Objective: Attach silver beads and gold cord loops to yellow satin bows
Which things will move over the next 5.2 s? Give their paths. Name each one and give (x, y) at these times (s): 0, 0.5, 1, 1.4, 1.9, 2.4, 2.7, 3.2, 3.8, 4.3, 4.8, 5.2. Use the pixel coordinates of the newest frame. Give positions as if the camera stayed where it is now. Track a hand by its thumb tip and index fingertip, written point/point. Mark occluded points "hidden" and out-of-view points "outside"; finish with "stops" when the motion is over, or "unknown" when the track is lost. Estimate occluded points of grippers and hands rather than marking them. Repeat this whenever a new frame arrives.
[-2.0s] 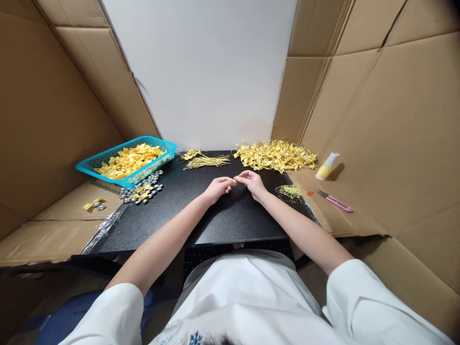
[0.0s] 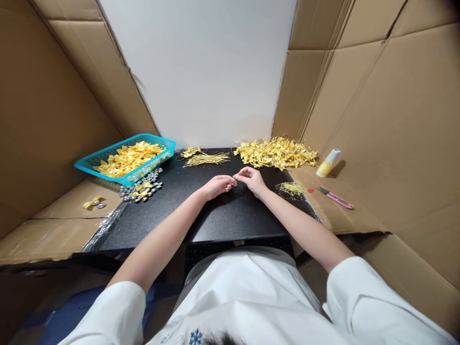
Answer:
pink thread snips: (336, 198) (336, 198) (336, 198) (336, 198) (336, 198) (336, 198) (336, 198) (336, 198) (337, 193) (323, 184) (320, 189) (326, 186)
gold cord loop: (235, 178) (235, 179) (236, 180) (237, 179) (237, 180) (238, 180) (239, 179) (240, 188) (285, 191) (291, 190) (296, 190) (295, 189)
left hand: (236, 182)/(235, 183) (237, 182)/(235, 185) (236, 184)/(235, 187) (235, 185)/(235, 188) (237, 187)/(236, 190) (233, 181)/(235, 175) (239, 184)/(239, 183) (244, 184)/(241, 185) (290, 190)/(284, 193) (299, 188)/(290, 192) stops
right hand: (233, 177)/(239, 176) (233, 177)/(240, 175) (235, 175)/(243, 172) (236, 174)/(248, 172) (236, 174)/(250, 172) (238, 172)/(249, 171) (237, 173)/(248, 173) (282, 169)/(283, 167) (328, 191)/(328, 195) (313, 187)/(306, 192) (306, 191)/(300, 195) (313, 186)/(306, 190)

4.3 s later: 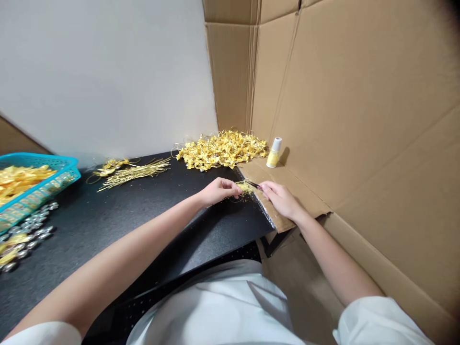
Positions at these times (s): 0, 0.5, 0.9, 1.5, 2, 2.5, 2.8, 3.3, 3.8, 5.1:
pink thread snips: (262, 188) (260, 193) (267, 187) (257, 192) (261, 189) (280, 187) (280, 193) stops
gold cord loop: (239, 196) (244, 194) (242, 193) (242, 194) (243, 194) (213, 183) (195, 195) (179, 202) (187, 210) (181, 208)
yellow satin bow: (14, 241) (14, 241) (14, 241) (14, 241) (14, 241) (14, 241) (14, 241) (14, 241) (15, 249) (177, 194)
left hand: (246, 192)/(239, 197) (249, 193)/(242, 197) (248, 193)/(241, 196) (246, 195)/(241, 197) (247, 197)/(243, 198) (220, 167)/(218, 172) (205, 181)/(206, 185) (174, 239)/(183, 231) (8, 230)/(15, 223) (176, 197)/(177, 192)
right hand: (261, 185)/(257, 191) (255, 191)/(252, 197) (262, 185)/(258, 189) (254, 193)/(250, 194) (258, 189)/(255, 190) (276, 185)/(276, 186) (213, 191)/(197, 209) (175, 180)/(172, 185) (179, 188)/(183, 196) (170, 189)/(175, 200)

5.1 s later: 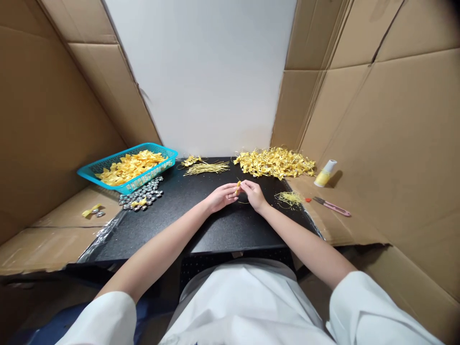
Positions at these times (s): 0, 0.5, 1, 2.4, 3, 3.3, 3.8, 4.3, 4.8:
left hand: (239, 189)/(239, 186) (234, 188)/(234, 181) stops
right hand: (239, 182)/(238, 191) (243, 184)/(241, 191) (240, 191)/(247, 199) (238, 191)/(245, 200) (238, 187)/(233, 189) stops

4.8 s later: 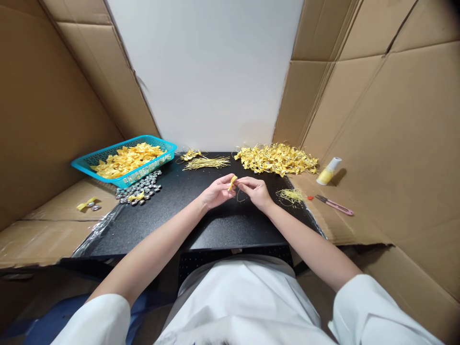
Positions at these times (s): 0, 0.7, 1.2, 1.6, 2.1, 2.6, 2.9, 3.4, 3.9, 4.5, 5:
gold cord loop: (240, 196) (243, 196) (240, 185) (245, 175) (244, 180) (238, 187) stops
left hand: (233, 186)/(232, 176) (236, 186)/(236, 176) (240, 187)/(240, 178) (240, 188)/(240, 179) (235, 193)/(238, 186) (174, 184)/(169, 181) (168, 195)/(163, 192) (154, 193)/(157, 197) (238, 177)/(236, 173) (238, 186)/(236, 181) (237, 182)/(235, 183)
right hand: (238, 185)/(234, 185) (235, 182)/(235, 185) (236, 185)/(234, 185) (251, 170)/(248, 173) (250, 171)/(250, 169) (238, 182)/(237, 184) (236, 185)/(236, 187) (236, 185)/(236, 187) (236, 184)/(236, 185) (234, 188)/(236, 189) (232, 187)/(231, 185)

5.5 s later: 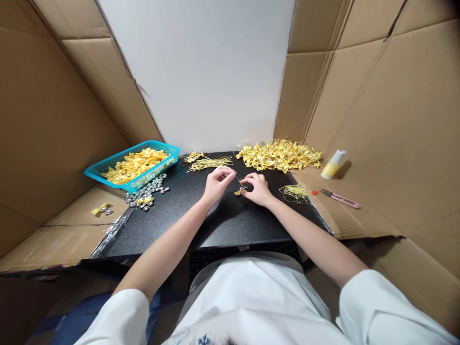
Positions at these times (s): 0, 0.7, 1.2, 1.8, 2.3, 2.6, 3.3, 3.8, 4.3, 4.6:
yellow satin bow: (238, 193) (242, 190) (239, 189) (239, 185) stops
left hand: (236, 173)/(234, 177) (240, 195)/(238, 195) (238, 193)/(236, 192) (237, 187)/(237, 187) (241, 185)/(237, 185) (242, 184)/(237, 185) (241, 184)/(234, 185) stops
right hand: (239, 191)/(238, 185) (244, 175)/(243, 176) (244, 185)/(242, 184) (244, 177)/(248, 184) (240, 188)/(244, 193) stops

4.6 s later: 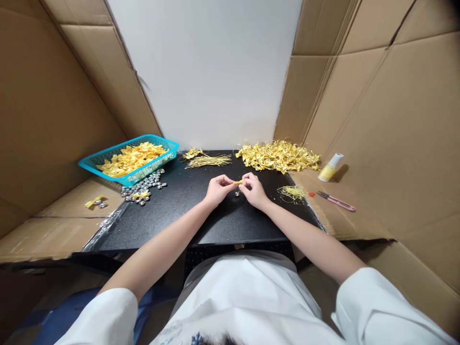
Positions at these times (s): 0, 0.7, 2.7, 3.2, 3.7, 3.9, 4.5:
gold cord loop: (238, 186) (237, 181) hidden (251, 180) (251, 180) (251, 181) (247, 191)
yellow satin bow: (239, 182) (239, 181) (237, 190) (241, 192) (239, 189) (240, 193) (236, 200)
left hand: (241, 185)/(232, 186) (241, 183)/(231, 184) (239, 182)/(240, 184) (243, 188)/(242, 186) (241, 187)/(240, 180) (243, 193)/(242, 191) (243, 207)/(246, 198)
right hand: (239, 185)/(244, 191) (238, 182)/(239, 180) unknown

